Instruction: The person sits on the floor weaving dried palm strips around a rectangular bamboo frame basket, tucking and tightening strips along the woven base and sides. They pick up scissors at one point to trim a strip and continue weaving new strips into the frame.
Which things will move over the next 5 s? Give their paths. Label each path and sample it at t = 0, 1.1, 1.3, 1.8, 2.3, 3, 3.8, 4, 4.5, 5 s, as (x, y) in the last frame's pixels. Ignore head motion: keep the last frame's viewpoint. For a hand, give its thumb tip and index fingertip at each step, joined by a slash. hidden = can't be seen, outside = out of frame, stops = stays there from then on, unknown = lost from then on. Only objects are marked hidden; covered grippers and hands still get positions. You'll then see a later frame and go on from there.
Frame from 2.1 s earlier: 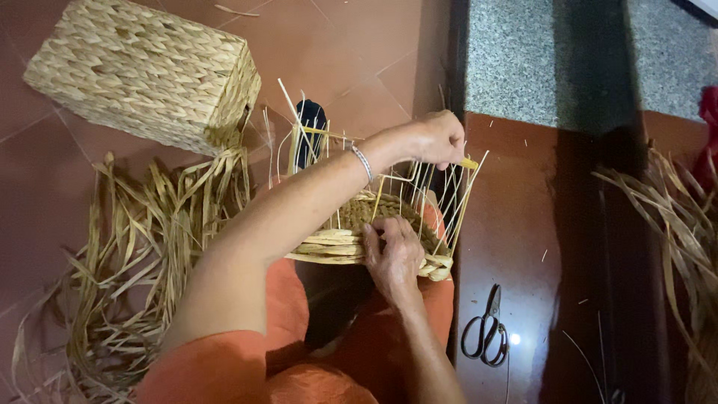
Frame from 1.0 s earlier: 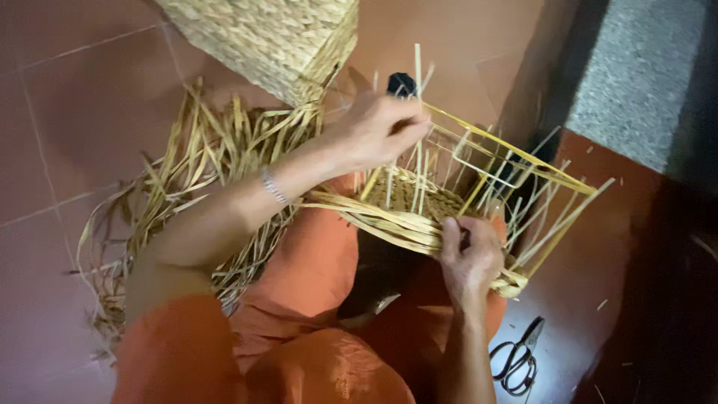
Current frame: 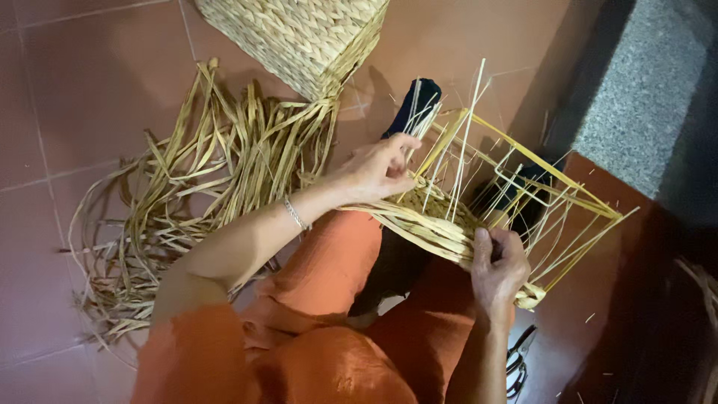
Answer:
dried palm weaving strips: (404, 224) (412, 230) (413, 230) (408, 229) (436, 240) (415, 246) (397, 234) (393, 211) (428, 193) (425, 202)
left hand: (414, 178)/(416, 160) (458, 148)/(458, 156) (463, 142)/(458, 141) (462, 139)/(457, 150) (413, 230)/(416, 209) (377, 232)/(369, 238) (386, 240)/(399, 234) (416, 224)/(426, 213) (417, 224)/(412, 224) (426, 207)/(435, 219)
right hand: (482, 231)/(487, 237) (486, 244)/(491, 251) (485, 244)/(489, 250) (480, 243)/(485, 247) (502, 252)/(510, 241) (463, 239)/(490, 231) (455, 266)/(452, 239) (449, 257)/(453, 238) (454, 247)/(461, 243) (453, 243)/(458, 237)

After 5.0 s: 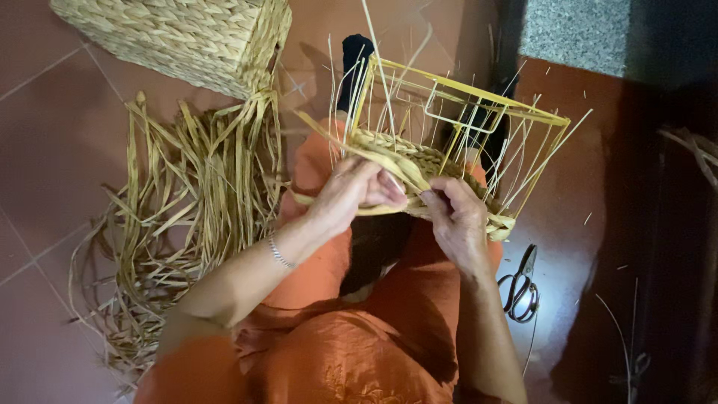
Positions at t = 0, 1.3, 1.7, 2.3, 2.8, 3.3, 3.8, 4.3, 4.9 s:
dried palm weaving strips: (376, 163) (367, 205) (358, 195) (352, 189) (365, 152) (366, 145) (346, 163) (366, 193) (345, 182)
left hand: (387, 167)/(400, 175) (351, 207)/(345, 203) (341, 205)/(331, 188) (327, 210)/(342, 199) (379, 206)/(390, 192) (402, 156)/(399, 155) (374, 205)/(392, 202) (352, 188)/(351, 185) (304, 167)/(300, 150)
right hand: (426, 193)/(429, 184) (421, 189)/(428, 191) (416, 188)/(436, 164) (405, 204)/(396, 179) (408, 194)/(410, 186) (415, 191)/(417, 185) (410, 189)/(409, 180) (411, 187)/(412, 184) (408, 182)/(443, 155)

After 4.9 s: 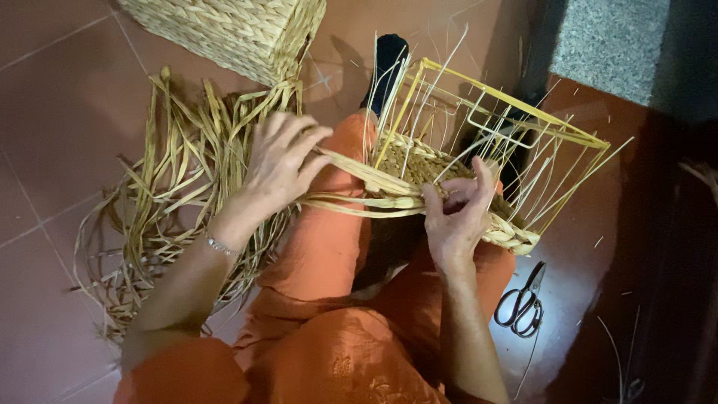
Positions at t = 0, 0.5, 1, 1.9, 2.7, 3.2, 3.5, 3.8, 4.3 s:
dried palm weaving strips: (365, 180) (364, 180) (378, 135) (361, 150) (375, 189) (370, 181) (364, 179) (377, 156) (412, 125)
left hand: (325, 161)/(324, 143) (360, 214)/(358, 201) (397, 194)/(403, 185) (377, 176)/(389, 185) (366, 178)/(356, 176) (362, 209)/(352, 187) (344, 189)/(342, 186) (365, 153)/(380, 138) (392, 153)/(400, 148)
right hand: (427, 187)/(467, 164) (423, 190)/(418, 179) (420, 190)/(425, 183) (419, 182)/(425, 175) (421, 178)/(426, 179) (419, 175)/(430, 162) (413, 180)/(405, 164) (404, 176)/(410, 167) (415, 161)/(418, 151)

